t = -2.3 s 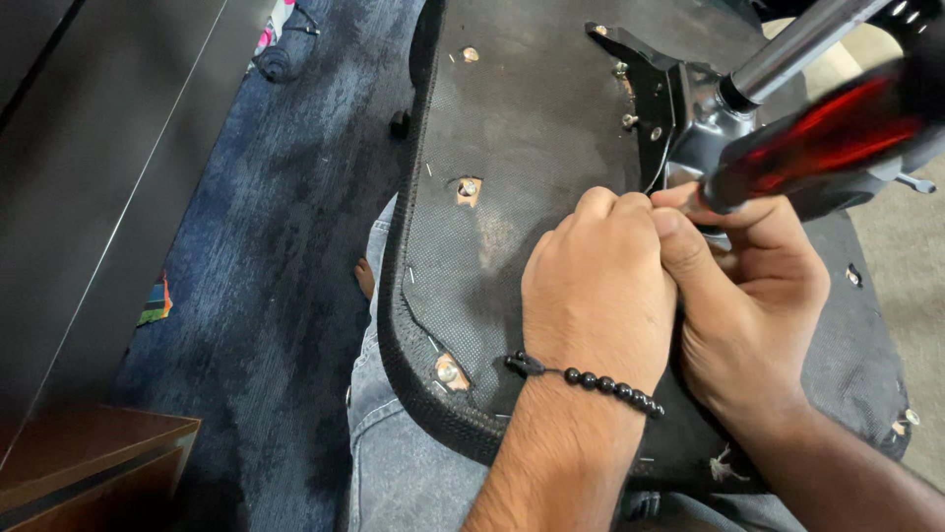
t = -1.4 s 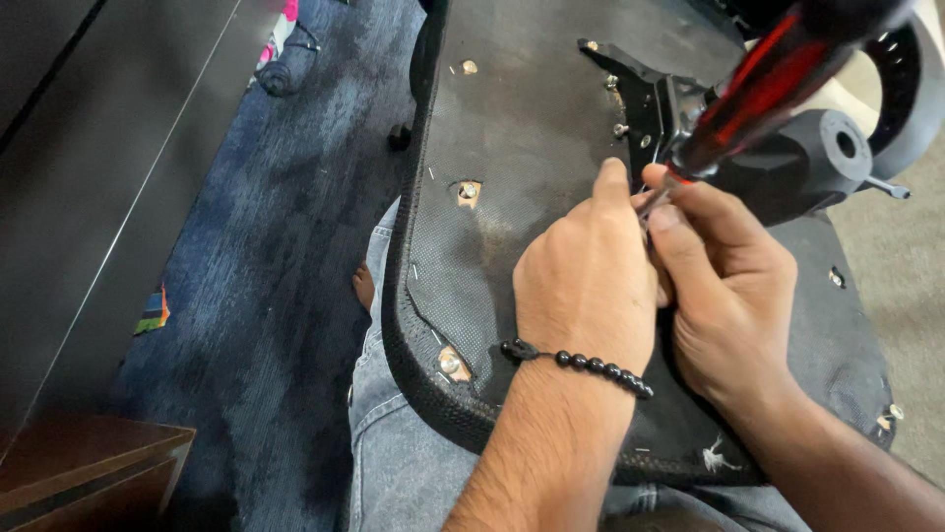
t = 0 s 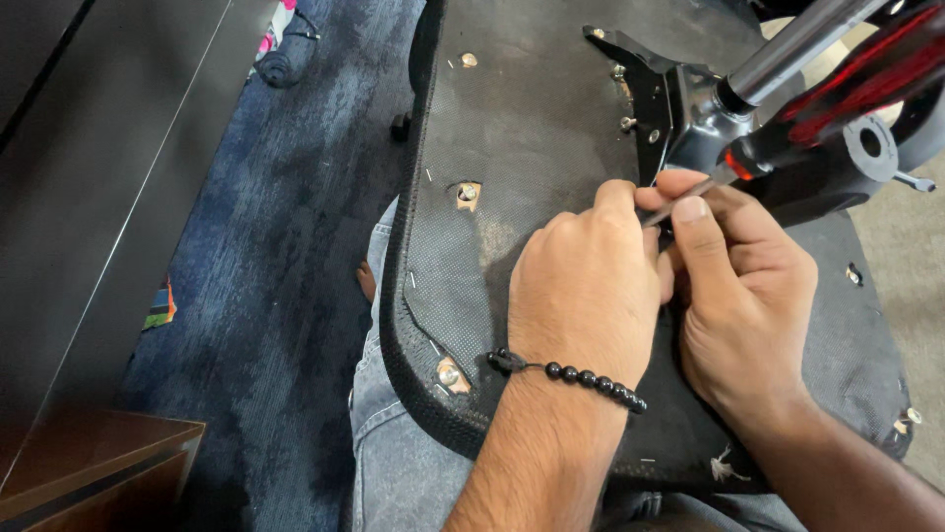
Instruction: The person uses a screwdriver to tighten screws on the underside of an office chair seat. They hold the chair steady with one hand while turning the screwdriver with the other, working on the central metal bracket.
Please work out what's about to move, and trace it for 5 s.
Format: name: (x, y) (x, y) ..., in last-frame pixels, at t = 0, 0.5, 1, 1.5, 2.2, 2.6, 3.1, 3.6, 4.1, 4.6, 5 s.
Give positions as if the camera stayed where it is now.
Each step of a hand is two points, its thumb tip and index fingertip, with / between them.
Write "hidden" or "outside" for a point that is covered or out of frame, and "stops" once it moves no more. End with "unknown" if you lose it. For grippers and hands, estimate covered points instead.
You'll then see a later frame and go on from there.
red and black screwdriver: (775, 140) (775, 147) (797, 138) (801, 143) (790, 145) (785, 142) (768, 155) (766, 144) (751, 140) (783, 151) (784, 155)
left hand: (658, 232)/(629, 221) (661, 233)/(633, 216) (664, 241)/(634, 233) (670, 234)/(633, 235) (668, 225)/(631, 229) (660, 226)/(631, 224) (658, 228)/(631, 233) (661, 224)/(627, 221) (662, 232)/(633, 220) (660, 228)/(632, 215) (673, 227)/(647, 201)
right hand: (692, 205)/(664, 190) (693, 213)/(681, 189) (702, 211)/(675, 191) (697, 211)/(677, 188) (689, 210)/(676, 186) (699, 208)/(674, 182) (670, 214)/(678, 213) (685, 204)/(671, 200) (678, 210)/(654, 203) (694, 217)/(676, 201) (691, 218)/(693, 196)

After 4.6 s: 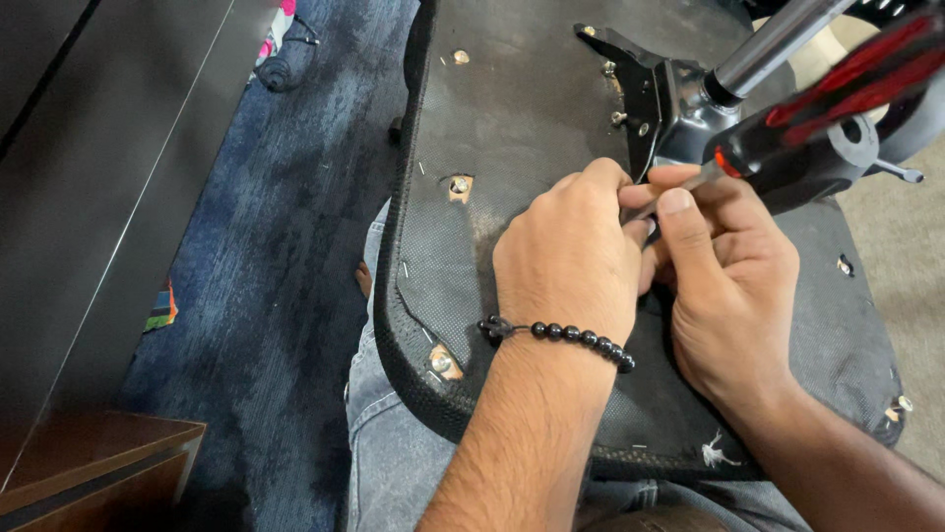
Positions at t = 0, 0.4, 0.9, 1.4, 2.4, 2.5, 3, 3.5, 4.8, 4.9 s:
red and black screwdriver: (765, 136) (766, 140) (773, 150) (762, 129) (755, 133) (745, 119) (740, 155) (732, 104) (791, 140) (786, 160)
left hand: (648, 215)/(620, 203) (660, 213)/(634, 188) (649, 211)/(635, 188) (649, 218)/(622, 178) (656, 207)/(627, 198) (662, 202)/(625, 194) (651, 201)/(619, 201) (651, 200)/(624, 199) (660, 214)/(626, 203) (653, 211)/(625, 204)
right hand: (681, 203)/(663, 188) (677, 204)/(679, 182) (663, 199)/(678, 192) (683, 198)/(680, 163) (672, 198)/(671, 187) (676, 195)/(664, 182) (658, 220)/(653, 200) (662, 199)/(680, 172) (680, 199)/(678, 182) (668, 204)/(681, 194)

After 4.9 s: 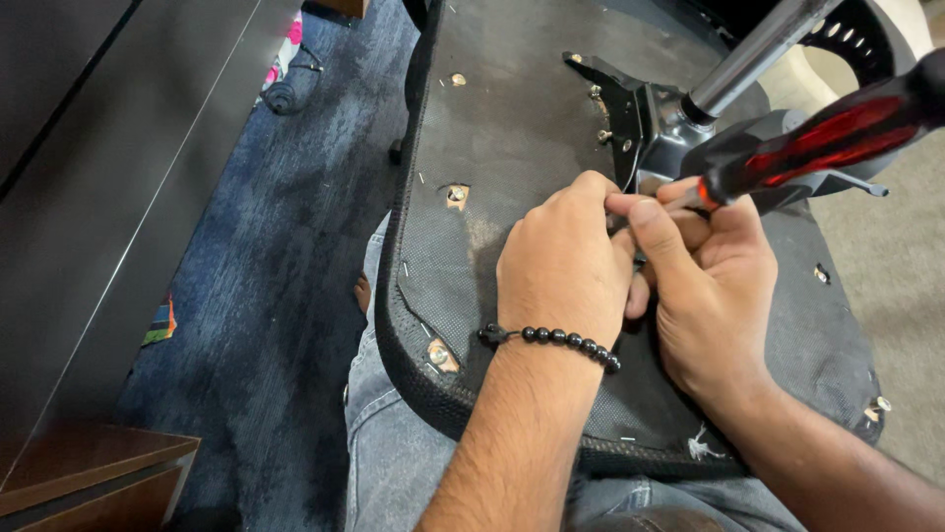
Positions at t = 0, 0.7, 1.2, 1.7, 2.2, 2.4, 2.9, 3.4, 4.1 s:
red and black screwdriver: (750, 168) (751, 155) (744, 130) (754, 141) (784, 184) (814, 213) (763, 411) outside hidden
left hand: (635, 217)/(609, 211) (611, 229)/(610, 203) (624, 226)/(603, 224) (640, 219)/(609, 209) (657, 225)/(654, 213) (658, 242)/(643, 230) (640, 288)/(642, 282) (652, 266)/(588, 211) (723, 217)/(625, 123)
right hand: (647, 209)/(659, 201) (672, 189)/(666, 169) (686, 190)/(693, 149) (918, 117)/(869, 76) outside outside (766, 487)/(799, 370) outside (804, 242)/(763, 274)

